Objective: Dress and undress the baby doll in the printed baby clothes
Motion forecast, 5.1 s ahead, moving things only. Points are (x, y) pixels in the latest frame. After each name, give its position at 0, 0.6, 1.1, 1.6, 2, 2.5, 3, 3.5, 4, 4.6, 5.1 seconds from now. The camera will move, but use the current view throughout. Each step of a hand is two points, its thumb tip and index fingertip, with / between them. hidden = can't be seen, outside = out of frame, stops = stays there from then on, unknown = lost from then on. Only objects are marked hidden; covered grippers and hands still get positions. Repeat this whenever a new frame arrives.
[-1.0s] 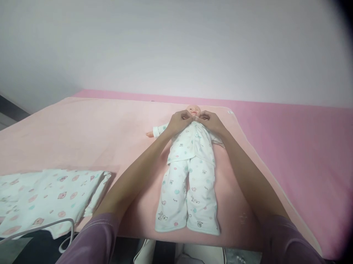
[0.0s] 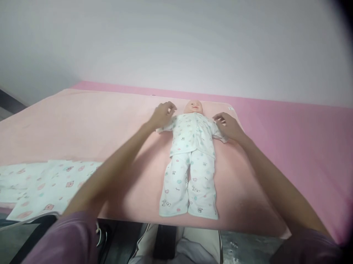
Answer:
black smartphone: (165, 243) (165, 243) (165, 243) (171, 233) (176, 236) (176, 232) (175, 233) (175, 233) (172, 231) (172, 226) (172, 225)
left hand: (173, 113)/(175, 112) (156, 121)/(155, 117) (152, 251)/(155, 240) (162, 221)/(167, 218) (167, 224)/(176, 210) stops
right hand: (217, 123)/(215, 120) (237, 131)/(233, 127) (180, 251)/(184, 248) (165, 248)/(174, 228) (176, 238)/(178, 221) (175, 245)/(181, 212) (176, 242)/(182, 213) (179, 238)/(181, 212) (178, 231)/(179, 211) (178, 225)/(181, 207) (184, 228)/(185, 213)

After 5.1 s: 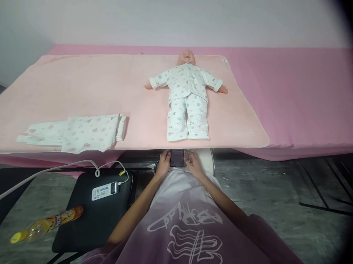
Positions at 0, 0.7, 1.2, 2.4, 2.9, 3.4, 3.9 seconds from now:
left hand: (170, 152)/(172, 150) (161, 110)/(171, 113) (187, 73)/(180, 76) (191, 78)/(186, 80) (191, 77)/(186, 79) (193, 63)/(183, 72) (195, 63)/(184, 71)
right hand: (185, 158)/(185, 151) (223, 119)/(219, 126) (185, 73)/(192, 75) (190, 78)/(190, 81) (189, 76)/(191, 80) (188, 67)/(194, 68) (186, 68)/(193, 72)

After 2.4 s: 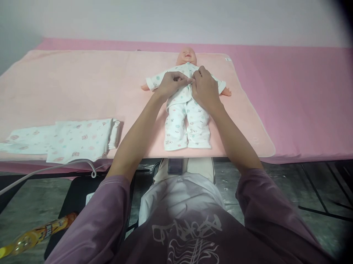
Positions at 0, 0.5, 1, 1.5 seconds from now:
left hand: (192, 80)/(187, 83) (192, 79)/(187, 81) (195, 63)/(183, 73) (197, 64)/(184, 72)
right hand: (191, 80)/(191, 83) (190, 78)/(192, 82) (188, 67)/(196, 69) (187, 69)/(195, 73)

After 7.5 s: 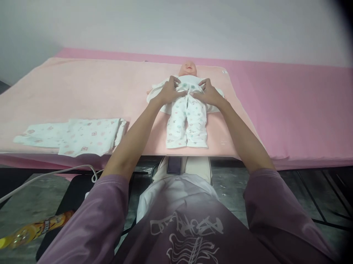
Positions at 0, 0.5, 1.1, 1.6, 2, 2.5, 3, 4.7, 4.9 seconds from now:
baby doll: (188, 95) (188, 95) (188, 95) (188, 95) (188, 95) (188, 95) (188, 95) (189, 98) (191, 101)
printed baby pants: (187, 117) (187, 128) (186, 132) (186, 135) (188, 143) (200, 155) (210, 72) (77, 105) (77, 105)
left hand: (187, 94)/(181, 85) (187, 121)/(177, 112) (183, 142)/(175, 121) (178, 149)/(174, 127) (175, 147)/(170, 146) (186, 165)/(171, 149) (191, 4)/outside unknown
right hand: (190, 96)/(197, 87) (194, 123)/(201, 111) (193, 141)/(197, 120) (198, 150)/(199, 128) (203, 148)/(207, 148) (213, 173)/(220, 150) (300, 5)/outside (148, 95)/(150, 89) (171, 93)/(173, 87)

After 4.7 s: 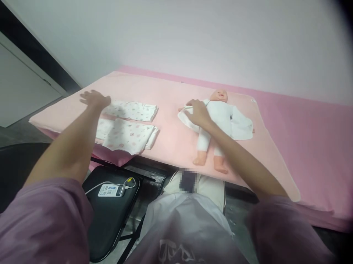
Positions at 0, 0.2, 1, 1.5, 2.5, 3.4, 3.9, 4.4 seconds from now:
baby doll: (217, 119) (216, 121) (218, 121) (223, 118) (216, 118) (213, 117) (217, 115) (256, 120)
printed baby shirt: (216, 120) (216, 120) (200, 118) (204, 117) (232, 124) (228, 126) (215, 121) (215, 121)
right hand: (184, 110)/(186, 106) (202, 112)/(204, 107) (209, 107)/(212, 101) (216, 104)/(219, 98) (240, 120)/(237, 112) (243, 120)/(244, 114) (241, 121)/(246, 118) (278, 117)/(290, 120)

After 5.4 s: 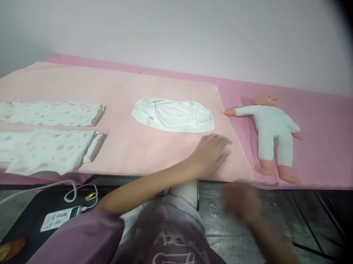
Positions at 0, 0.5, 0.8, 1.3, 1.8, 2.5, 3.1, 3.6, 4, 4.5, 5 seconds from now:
left hand: (229, 152)/(233, 145) (129, 198)/(131, 196) (139, 190)/(142, 187) (150, 182)/(152, 181) (150, 181)/(151, 182) (119, 193)/(131, 196) (148, 110)/(135, 107) (146, 114)/(134, 111) (141, 116)/(133, 110) (141, 121)/(135, 117) (143, 101)/(139, 105)

